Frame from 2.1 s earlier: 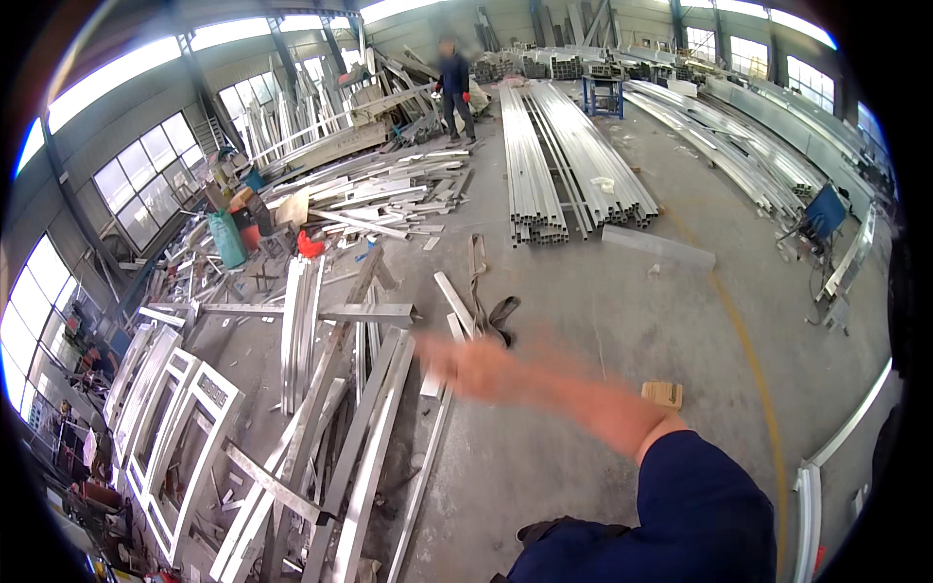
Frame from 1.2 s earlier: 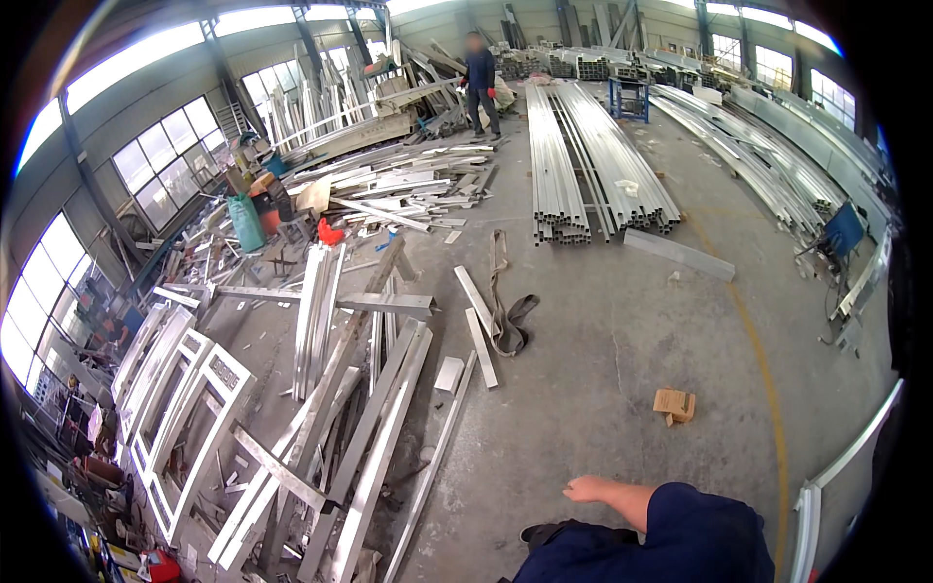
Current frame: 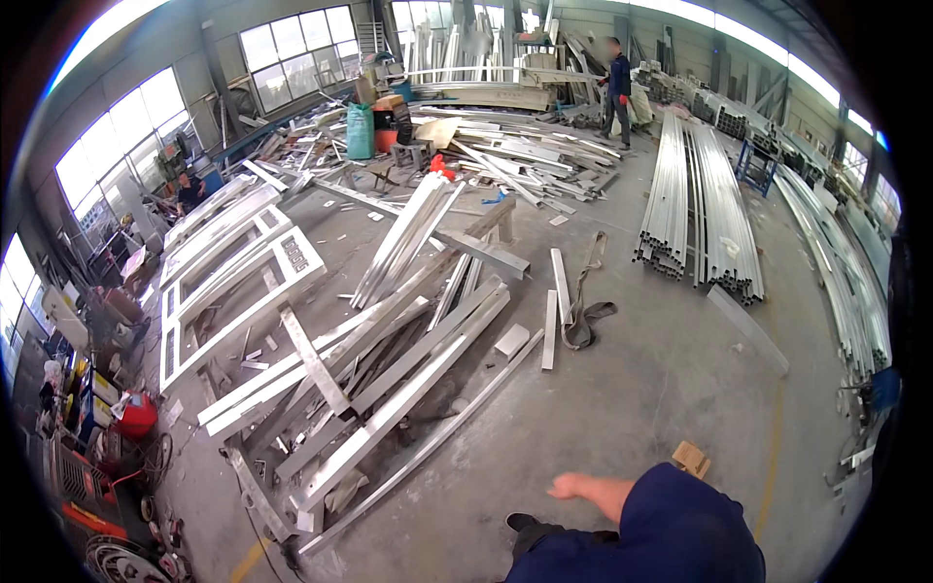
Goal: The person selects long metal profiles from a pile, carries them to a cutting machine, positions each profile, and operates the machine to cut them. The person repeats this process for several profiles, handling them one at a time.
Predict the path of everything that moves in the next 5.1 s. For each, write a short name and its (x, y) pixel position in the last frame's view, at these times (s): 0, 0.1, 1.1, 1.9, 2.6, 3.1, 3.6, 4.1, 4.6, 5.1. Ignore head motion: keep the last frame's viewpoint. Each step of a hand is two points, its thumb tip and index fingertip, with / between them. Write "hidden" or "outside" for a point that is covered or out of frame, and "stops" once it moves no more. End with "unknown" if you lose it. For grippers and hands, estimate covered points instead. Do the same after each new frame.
right hand: (536, 488)/(549, 486) (511, 481)/(524, 480) (515, 503)/(525, 503) (350, 265)/(349, 248) outside outside outside outside unknown

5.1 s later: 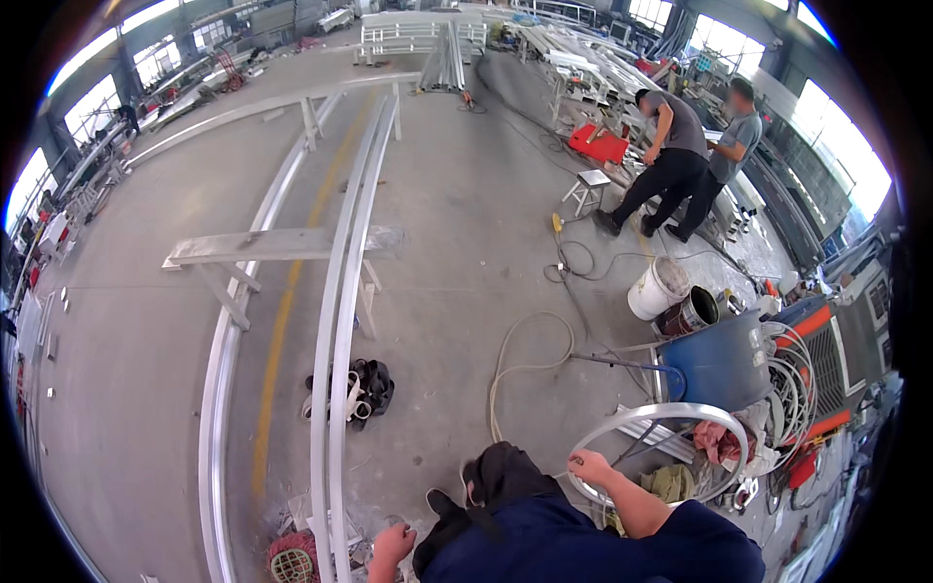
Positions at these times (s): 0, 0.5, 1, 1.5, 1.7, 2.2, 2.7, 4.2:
long silver aluminium profile: (340, 401) (340, 401) (340, 401) (374, 244) (378, 247) (375, 281) (384, 288) (351, 272)
left hand: (415, 534)/(407, 530) (407, 361)/(401, 363) (375, 224)/(360, 213) (387, 220)/(381, 223) (395, 219)/(394, 223) (410, 222)/(408, 222) (417, 204)/(417, 205) (389, 200)/(387, 201)
right hand: (569, 470)/(570, 465) (529, 313)/(537, 314) (479, 176)/(481, 175) (439, 116)/(441, 115) (427, 103)/(428, 99) (461, 125)/(462, 124) (480, 117)/(478, 115) (454, 100)/(456, 100)

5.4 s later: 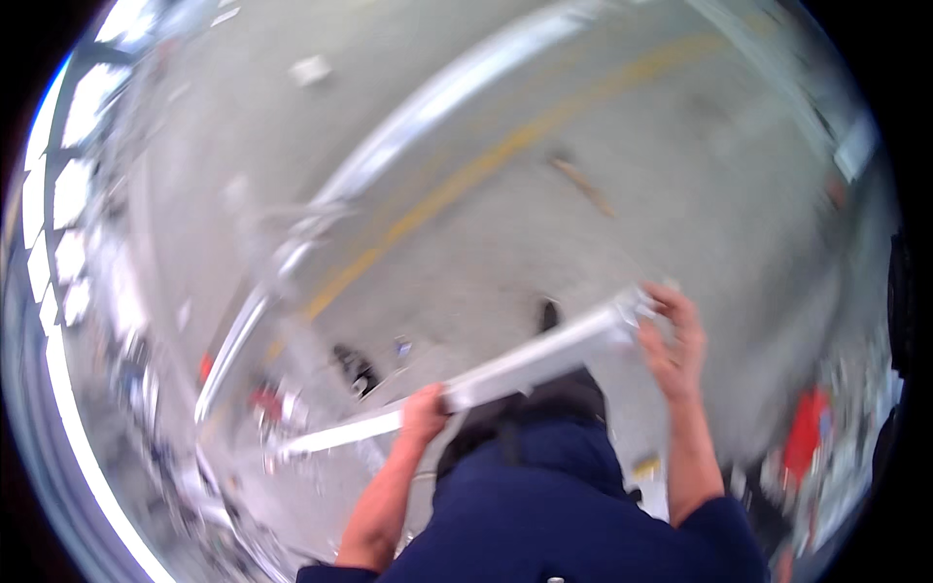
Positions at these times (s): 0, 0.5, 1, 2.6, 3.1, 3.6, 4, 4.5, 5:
long silver aluminium profile: (401, 417) (355, 486) (340, 553) (278, 568) (239, 573) (243, 572) (237, 562) (231, 554) (229, 550)
left hand: (441, 407)/(442, 397) (459, 467)/(456, 460) (394, 545)/(373, 546) unknown
right hand: (643, 323)/(653, 291) (540, 482)/(515, 448) (389, 554)/(378, 541) (265, 564)/(269, 565) (243, 576)/(247, 582) (225, 529)/(230, 533) (223, 525)/(227, 527) (214, 519)/(218, 522) (203, 516)/(205, 517)

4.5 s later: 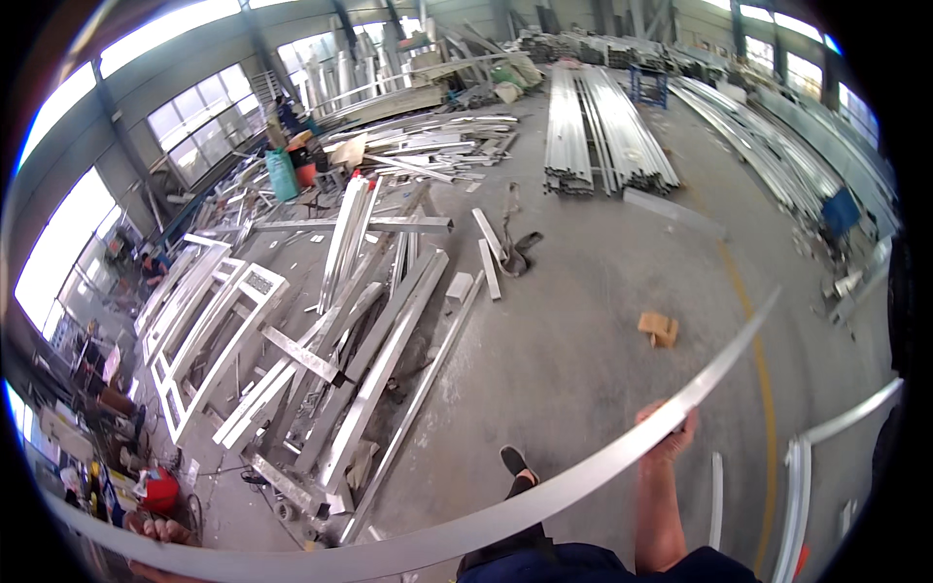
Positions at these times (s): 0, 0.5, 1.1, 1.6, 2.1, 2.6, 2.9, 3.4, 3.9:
long silver aluminium profile: (466, 533) (480, 229) (485, 148) (477, 120) (481, 109) (483, 103) (488, 95) (498, 94) (507, 85)
left hand: (133, 554)/(134, 510) (290, 257)/(309, 250) (401, 152)/(414, 155) (426, 122)/(435, 125) (449, 106)/(457, 111) (469, 99)/(476, 102) (476, 90)/(482, 91) (488, 91)/(493, 92) (500, 81)/(503, 83)
right hand: (698, 406)/(670, 411) (685, 221)/(669, 219) (634, 145)/(628, 145) (599, 105)/(601, 109) (574, 102)/(574, 105) (555, 92)/(553, 95) (558, 85)/(558, 88) (562, 83)/(560, 85) (559, 76)/(558, 78)

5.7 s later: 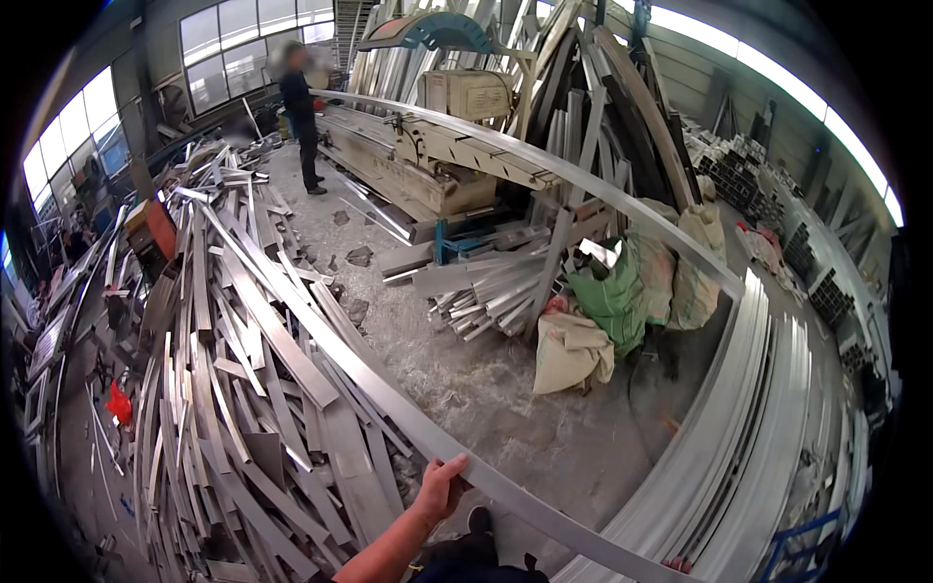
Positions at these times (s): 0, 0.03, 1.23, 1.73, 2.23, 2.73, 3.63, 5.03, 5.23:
long silver aluminium profile: (503, 491) (509, 473) (560, 212) (527, 173) (509, 176) (483, 173) (442, 141) (381, 109) (381, 109)
left hand: (465, 455)/(472, 452) (472, 444)/(478, 442) (573, 209)/(575, 217) (535, 169)/(536, 177) (443, 291)/(435, 295) (385, 301)/(382, 306) (314, 271)/(312, 276) (295, 178)/(294, 183) (294, 161)/(293, 166)
right hand: (693, 579)/(687, 557) (698, 567)/(692, 546) (722, 319)/(713, 321) (653, 251)/(656, 256) (620, 240)/(618, 242) (623, 240)/(625, 247) (457, 147)/(466, 142) (353, 142)/(358, 145) (350, 147)/(355, 150)

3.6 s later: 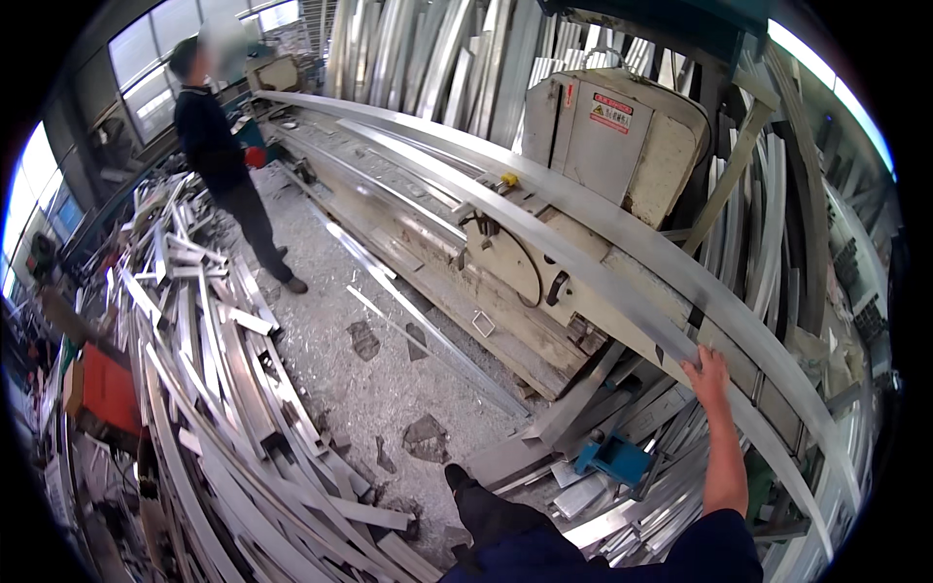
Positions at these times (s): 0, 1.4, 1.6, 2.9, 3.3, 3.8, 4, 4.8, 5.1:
long silver aluminium profile: (620, 296) (433, 168) (433, 168) (363, 151) (349, 152) (323, 122) (326, 106) (302, 101) (296, 101)
left hand: outside (271, 359)/(275, 369) (255, 324)/(259, 332) (319, 116)/(323, 113) (304, 113)/(309, 104) (290, 99)/(291, 91) (287, 94)/(288, 86) (279, 93)/(279, 86) (276, 94)/(277, 87)
right hand: (684, 361)/(698, 345) (382, 274)/(393, 274) (372, 272)/(384, 272) (387, 143)/(403, 148) (402, 127)/(423, 138) (347, 107)/(362, 111) (337, 97)/(348, 102) (313, 88)/(319, 91) (304, 90)/(308, 92)

